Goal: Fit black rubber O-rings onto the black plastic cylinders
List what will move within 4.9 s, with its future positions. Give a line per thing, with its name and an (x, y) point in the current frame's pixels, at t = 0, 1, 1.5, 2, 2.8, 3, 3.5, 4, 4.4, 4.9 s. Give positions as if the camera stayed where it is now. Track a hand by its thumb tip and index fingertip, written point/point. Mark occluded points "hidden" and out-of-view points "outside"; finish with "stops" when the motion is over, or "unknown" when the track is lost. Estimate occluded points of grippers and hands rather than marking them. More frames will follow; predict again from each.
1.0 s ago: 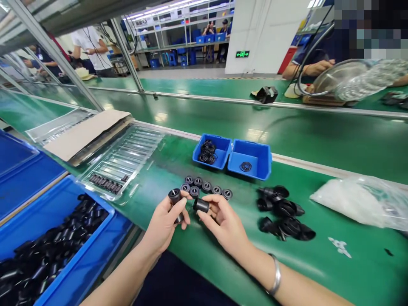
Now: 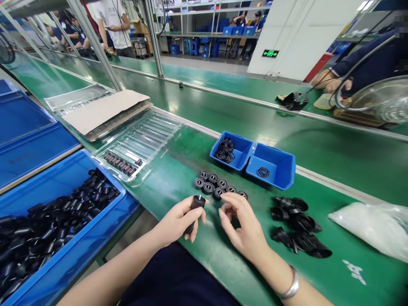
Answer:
black plastic cylinder: (204, 176) (204, 176) (204, 176) (204, 176) hidden hidden hidden (204, 185) stops
black plastic cylinder: (214, 178) (214, 178) (214, 178) (214, 178) (214, 178) (213, 181) (213, 184) (213, 188) stops
black plastic cylinder: (222, 184) (222, 184) (222, 184) (222, 184) (222, 184) (222, 185) (221, 194) stops
black plastic cylinder: (232, 190) (232, 190) (232, 190) (232, 190) (232, 190) (231, 191) (231, 199) stops
black plastic cylinder: (199, 183) (199, 183) (199, 183) (199, 183) (199, 183) (199, 184) (198, 189) (197, 193) stops
black plastic cylinder: (208, 188) (208, 188) (208, 188) (208, 188) (208, 188) (207, 188) (207, 196) stops
black plastic cylinder: (219, 194) (218, 193) (218, 193) (218, 193) (218, 193) (219, 193) (217, 202) stops
black plastic cylinder: hidden (228, 202) (227, 201) (227, 201) (227, 201) (229, 201) (228, 209) stops
black plastic cylinder: (198, 203) (207, 218) (212, 224) (233, 226) (240, 209) (241, 208) (239, 216) (241, 217) stops
left hand: (204, 208)/(209, 206) (210, 222)/(217, 210) (221, 226)/(217, 220) (225, 243)/(219, 222) (211, 210)/(216, 176) (216, 210)/(226, 174) (220, 214)/(227, 187) (210, 214)/(221, 174) (214, 212)/(225, 178) (215, 212)/(222, 178)
right hand: (223, 214)/(220, 197) (235, 215)/(231, 202) (212, 245)/(214, 215) (232, 233)/(232, 220) (241, 214)/(248, 196) (234, 213)/(248, 189) (224, 215)/(231, 190) (224, 219)/(235, 187) (224, 218)/(229, 191) (229, 215)/(235, 189)

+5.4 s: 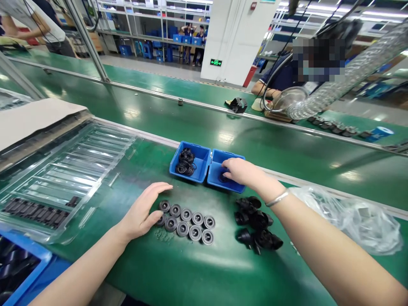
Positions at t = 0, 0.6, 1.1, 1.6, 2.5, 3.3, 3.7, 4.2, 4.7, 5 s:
black plastic cylinder: (164, 207) (164, 207) (164, 207) (164, 207) (164, 207) (164, 207) (164, 207) (166, 205) (167, 198) (167, 199)
bunch of black O-rings: (225, 177) (224, 174) (224, 169) (179, 202) (168, 200) (137, 200) (140, 211) hidden hidden hidden
left hand: (163, 212)/(172, 189) (158, 209)/(171, 188) (156, 202)/(167, 185) (183, 209)/(184, 189) (166, 199)/(175, 196) (140, 194)/(141, 193) (139, 209)/(149, 204) (150, 222)/(160, 218) (151, 216)/(161, 215) (152, 216)/(162, 215)
right hand: (225, 173)/(223, 170) (226, 178)/(225, 179) (223, 170)/(224, 168) (184, 201)/(181, 198) (171, 202)/(176, 209) (161, 195)/(168, 202) (162, 197)/(168, 202) (162, 196)/(165, 199) (158, 191)/(159, 194) (157, 191)/(159, 193)

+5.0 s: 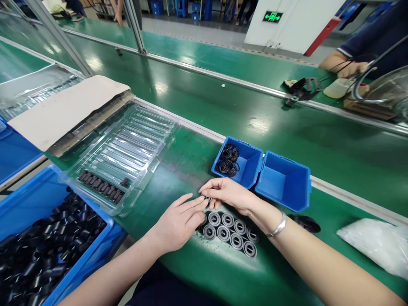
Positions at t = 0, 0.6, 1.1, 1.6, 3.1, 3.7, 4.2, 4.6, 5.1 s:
black plastic cylinder: (207, 199) (206, 197) (205, 197) (205, 197) (207, 196) (206, 197) (203, 195) (200, 192) (200, 192)
bunch of black O-rings: hidden hidden hidden hidden hidden hidden hidden (184, 211) (195, 209)
left hand: (196, 218)/(204, 218) (197, 220)/(205, 218) (197, 219)/(205, 217) (197, 219)/(206, 217) (199, 221)/(206, 217) (197, 219)/(204, 218) (192, 217)/(203, 215) (182, 205)/(194, 202) (197, 206)/(203, 203)
right hand: (201, 192)/(200, 193) (210, 195)/(201, 189) (205, 190)/(199, 190) (202, 188)/(199, 191) (206, 187)/(201, 190) (204, 186)/(203, 192) (209, 193)/(206, 186) (215, 212)/(212, 202) (206, 213)/(206, 213)

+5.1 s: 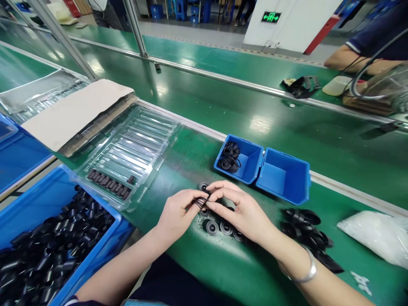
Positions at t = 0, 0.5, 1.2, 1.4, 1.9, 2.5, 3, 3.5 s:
left hand: (201, 200)/(207, 197) (199, 201)/(206, 197) (209, 221)/(216, 218) stops
right hand: (211, 205)/(211, 205) (219, 194)/(224, 203) (219, 195)/(221, 200) (218, 193)/(220, 197) (213, 192)/(214, 194) (222, 197)/(212, 190) (217, 192)/(209, 192) (216, 192)/(209, 191)

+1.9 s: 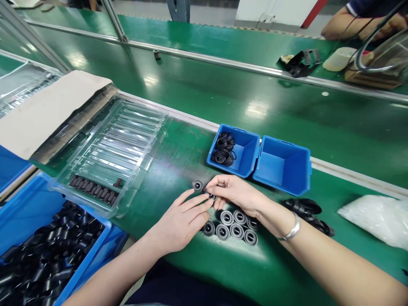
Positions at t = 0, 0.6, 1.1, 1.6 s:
right hand: (206, 189)/(208, 191) (215, 195)/(205, 188) (209, 190)/(202, 189) (209, 189)/(202, 189)

